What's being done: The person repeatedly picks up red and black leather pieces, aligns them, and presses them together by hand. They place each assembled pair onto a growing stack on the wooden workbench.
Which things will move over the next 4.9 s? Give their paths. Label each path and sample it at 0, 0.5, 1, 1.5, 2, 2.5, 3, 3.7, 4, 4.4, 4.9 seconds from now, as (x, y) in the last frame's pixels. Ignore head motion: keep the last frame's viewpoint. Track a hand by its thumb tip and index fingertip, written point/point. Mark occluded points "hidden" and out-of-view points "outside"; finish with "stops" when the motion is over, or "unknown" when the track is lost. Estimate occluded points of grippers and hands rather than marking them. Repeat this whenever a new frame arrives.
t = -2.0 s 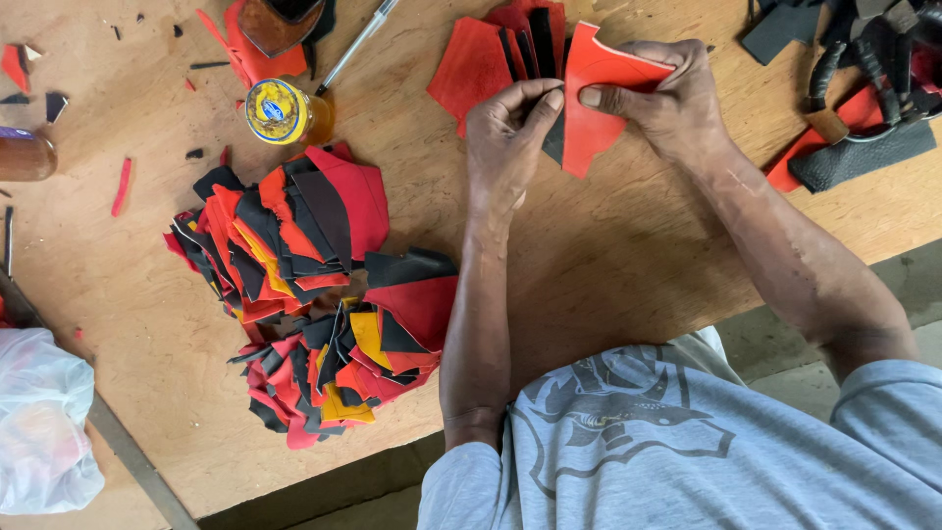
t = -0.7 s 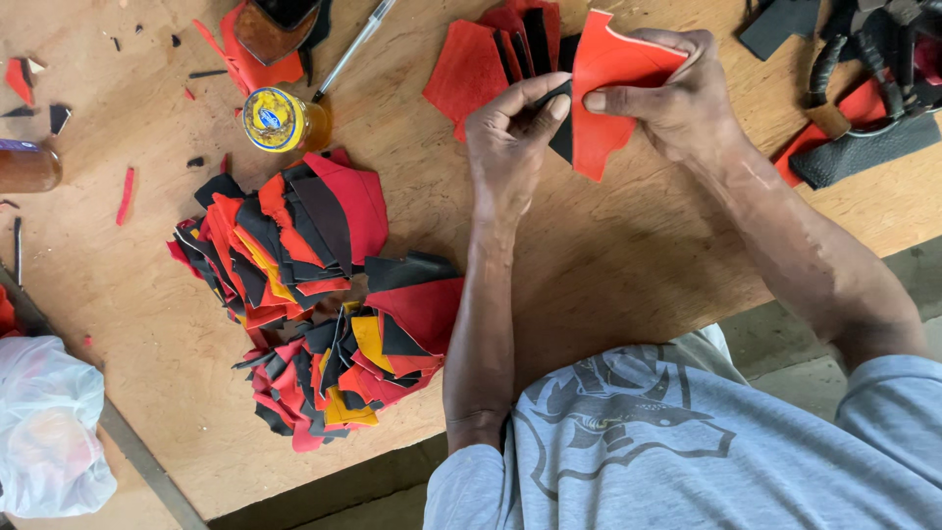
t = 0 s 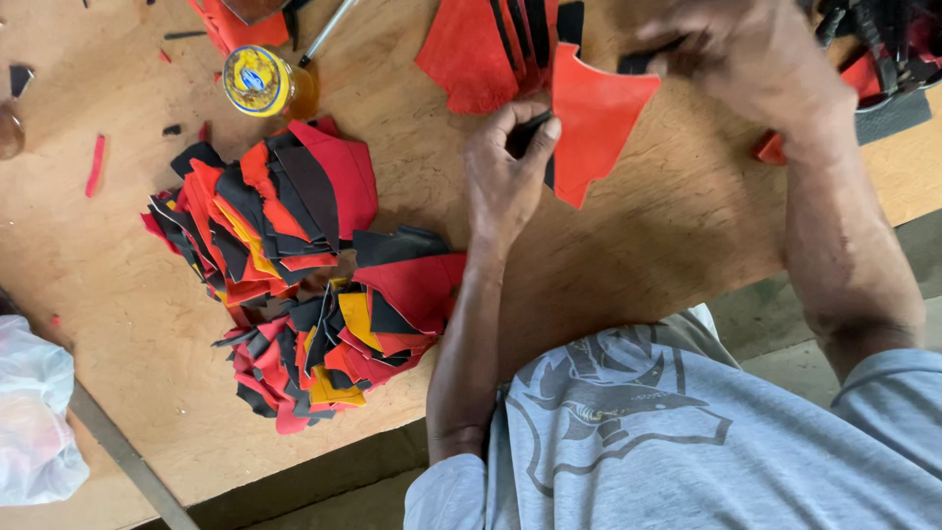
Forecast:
red-orange leather piece with curved edge: (593, 118) (601, 174) (605, 189) (606, 200) (594, 223) (603, 208) (615, 194) (566, 139) (575, 147) (562, 146) (491, 261)
black angular leather piece: (533, 140) (560, 175) (563, 185) (566, 190) (565, 205) (565, 190) (560, 185) (532, 92) (535, 96) (543, 84) (493, 207)
curved pointed black leather scrap: (645, 62) (620, 160) hidden hidden hidden hidden hidden hidden hidden hidden (648, 76)
left hand: (557, 121)/(547, 110) (550, 196)/(546, 159) (552, 197)/(551, 164) (548, 202)/(552, 170) (542, 202)/(548, 170) (537, 199)/(540, 163) (574, 191)/(548, 159) (541, 119)/(522, 76) (551, 117)/(533, 83) (541, 122)/(514, 87) (469, 228)/(446, 193)
right hand: (663, 70)/(658, 41) (622, 165)/(617, 150) (577, 157)/(582, 141) (579, 177)/(580, 156) (590, 177)/(576, 183) (577, 155)/(582, 148) (617, 161)/(597, 118) (581, 119)/(585, 88) (575, 109)/(580, 99) (573, 114)/(584, 94) (520, 253)/(516, 236)

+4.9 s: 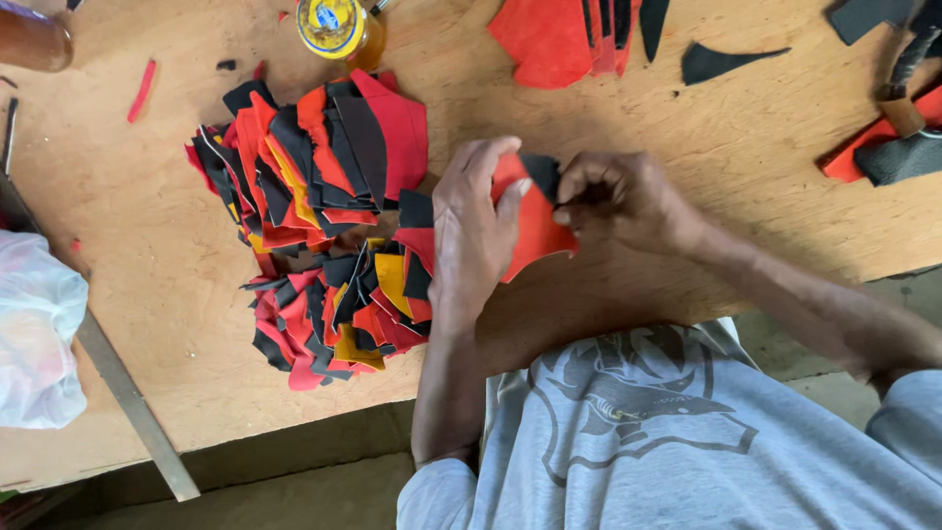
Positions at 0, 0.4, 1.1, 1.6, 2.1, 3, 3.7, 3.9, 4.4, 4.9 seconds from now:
red-orange leather piece with curved edge: (533, 224) (484, 270) (463, 247) stops
black angular leather piece: (540, 174) (475, 213) (487, 211) stops
small black tapered leather piece: (653, 24) (653, 24) outside outside outside outside hidden hidden hidden (757, 27)
left hand: (524, 181)/(511, 138) (462, 234)/(460, 189) (570, 171)/(551, 120) (617, 46)/outside (633, 22)/outside (617, 20)/outside (653, 70)/outside (635, 24)/outside (623, 10)/(624, 4) (626, 3)/outside
right hand: (565, 219)/(564, 200) (496, 266)/(489, 234) (633, 48)/(642, 12) (659, 10)/outside outside outside outside (736, 1)/outside (677, 78)/(649, 50) (708, 53)/(713, 26)

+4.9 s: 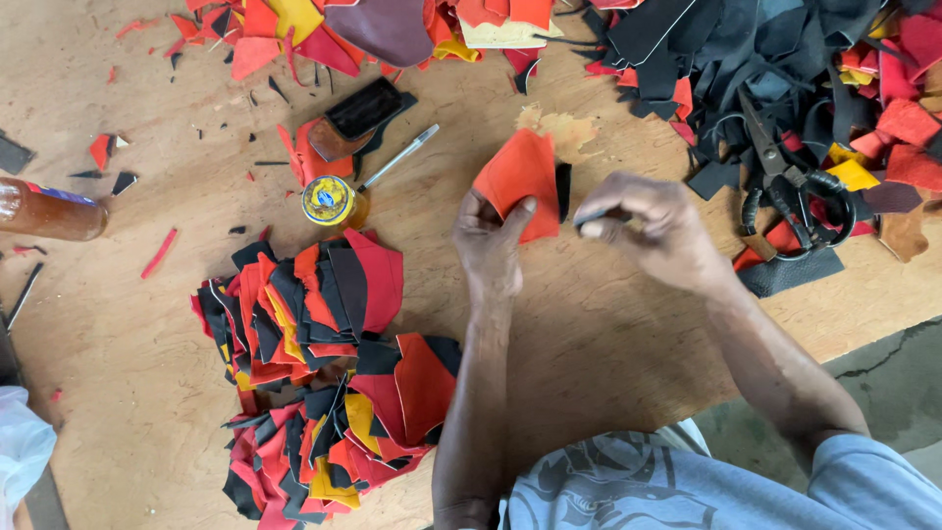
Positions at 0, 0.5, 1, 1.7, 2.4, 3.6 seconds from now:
red-orange four-sided leather piece: (521, 180) (535, 181) (516, 175) (511, 160) (527, 151) (537, 68)
small black tapered leather piece: (603, 218) (610, 176) (595, 176) (595, 165) (595, 155) (589, 109)
left hand: (529, 203)/(505, 175) (552, 184)/(545, 160) (547, 179)/(528, 143) (492, 164)/(510, 130) (547, 172)/(548, 142) (553, 103)/(555, 72)
right hand: (584, 232)/(580, 217) (610, 174)/(609, 149) (598, 169)/(598, 142) (606, 158)/(600, 136) (611, 146)/(607, 112) (606, 100)/(613, 59)

